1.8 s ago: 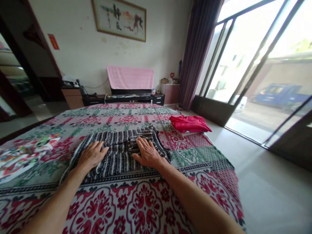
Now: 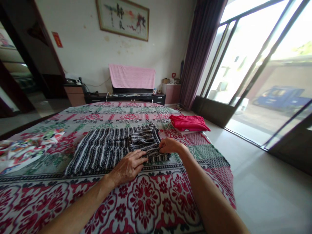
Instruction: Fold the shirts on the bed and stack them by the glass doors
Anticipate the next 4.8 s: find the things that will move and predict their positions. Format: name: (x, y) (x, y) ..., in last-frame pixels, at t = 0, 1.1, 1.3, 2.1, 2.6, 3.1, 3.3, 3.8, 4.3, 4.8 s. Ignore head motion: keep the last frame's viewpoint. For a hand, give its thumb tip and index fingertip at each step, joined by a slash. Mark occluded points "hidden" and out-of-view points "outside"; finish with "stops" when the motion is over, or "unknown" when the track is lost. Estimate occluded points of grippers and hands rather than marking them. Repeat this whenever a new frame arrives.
black and white striped sweater: (118, 149) (124, 149) (124, 148) (124, 147) (124, 147) (125, 147) (125, 147) (127, 146) (129, 145) (129, 146)
left hand: (142, 165)/(148, 159) (119, 148)/(120, 148) (119, 148)/(119, 150) (118, 148)/(123, 145) (116, 149)/(121, 150) (117, 149)/(121, 150) (109, 143)/(115, 142) (95, 143)/(99, 140) (109, 140)/(104, 142) (103, 139)/(104, 140)
right hand: (162, 152)/(160, 151) (136, 146)/(131, 145) (136, 145)/(132, 145) (136, 138)/(133, 139) (132, 138)/(128, 138) (133, 137)/(132, 137) (133, 135)/(131, 134) (110, 155)/(102, 155) (111, 155)/(103, 155) (116, 137)/(111, 138)

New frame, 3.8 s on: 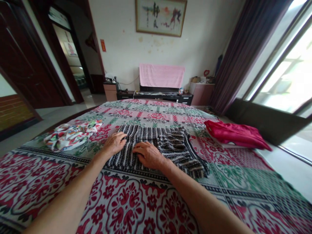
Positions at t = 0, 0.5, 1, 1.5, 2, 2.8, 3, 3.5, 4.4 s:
left hand: (125, 139)/(128, 136) (137, 138)/(133, 139) (132, 136)/(133, 137) (134, 137)/(134, 138) (136, 137)/(136, 139) (119, 132)/(120, 133) (120, 132)/(123, 129) (120, 132)/(122, 130) (119, 137)/(117, 133)
right hand: (139, 155)/(131, 153) (140, 156)/(132, 154) (144, 137)/(140, 136) (141, 138)/(138, 138) (142, 137)/(140, 133) (139, 138)/(138, 137) stops

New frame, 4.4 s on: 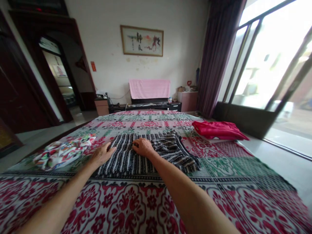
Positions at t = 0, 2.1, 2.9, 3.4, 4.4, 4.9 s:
black and white striped sweater: (145, 153) (150, 153) (160, 151) (162, 152) stops
left hand: (114, 147)/(112, 144) (112, 154)/(110, 154) (157, 153)/(156, 154) (146, 143)/(146, 137) (150, 150)/(147, 143) (140, 147)/(138, 152)
right hand: (133, 146)/(133, 144) (118, 136)/(119, 138) (154, 137)/(155, 139) (154, 137)/(154, 135) (152, 142)/(149, 140) (153, 141)/(150, 139)

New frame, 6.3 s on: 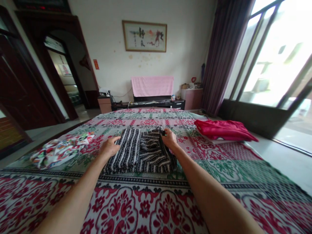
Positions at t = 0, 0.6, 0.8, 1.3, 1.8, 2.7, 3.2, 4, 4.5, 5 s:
right hand: (164, 137)/(164, 129) (158, 138)/(155, 136) (157, 138)/(156, 135) (156, 135)/(156, 133) (155, 143)/(152, 139) (155, 147)/(152, 143) (162, 153)/(159, 148) (163, 158)/(160, 155) stops

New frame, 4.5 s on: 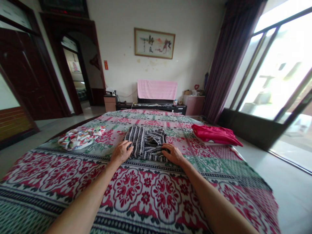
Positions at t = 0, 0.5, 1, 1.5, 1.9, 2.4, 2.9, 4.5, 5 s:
left hand: (132, 146)/(133, 143) (132, 146)/(132, 143) (132, 146)/(133, 142) (132, 146)/(133, 143) (132, 146)/(132, 142) (132, 146)/(132, 142) (132, 146)/(132, 142) (125, 149)/(117, 154) (125, 135)/(124, 134)
right hand: (163, 151)/(160, 149) (163, 151)/(161, 148) (163, 151)/(160, 148) (163, 151)/(160, 148) (163, 151)/(161, 148) (163, 151)/(161, 148) (163, 151)/(161, 148) (122, 131)/(128, 131) unknown

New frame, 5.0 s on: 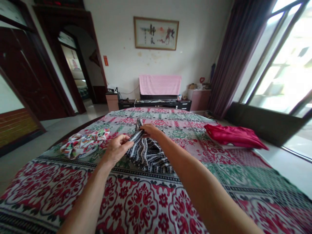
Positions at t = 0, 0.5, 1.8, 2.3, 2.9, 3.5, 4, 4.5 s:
black and white striped sweater: (150, 151) (161, 149) (163, 150) (163, 150) (155, 151) (155, 151) (152, 146) (157, 154)
left hand: (133, 142)/(131, 141) (169, 151)/(168, 149) (166, 157)/(160, 145) (155, 154)/(152, 142) (142, 146)/(145, 141) (136, 167)/(147, 156) (136, 148)/(137, 144) (136, 151)/(136, 153)

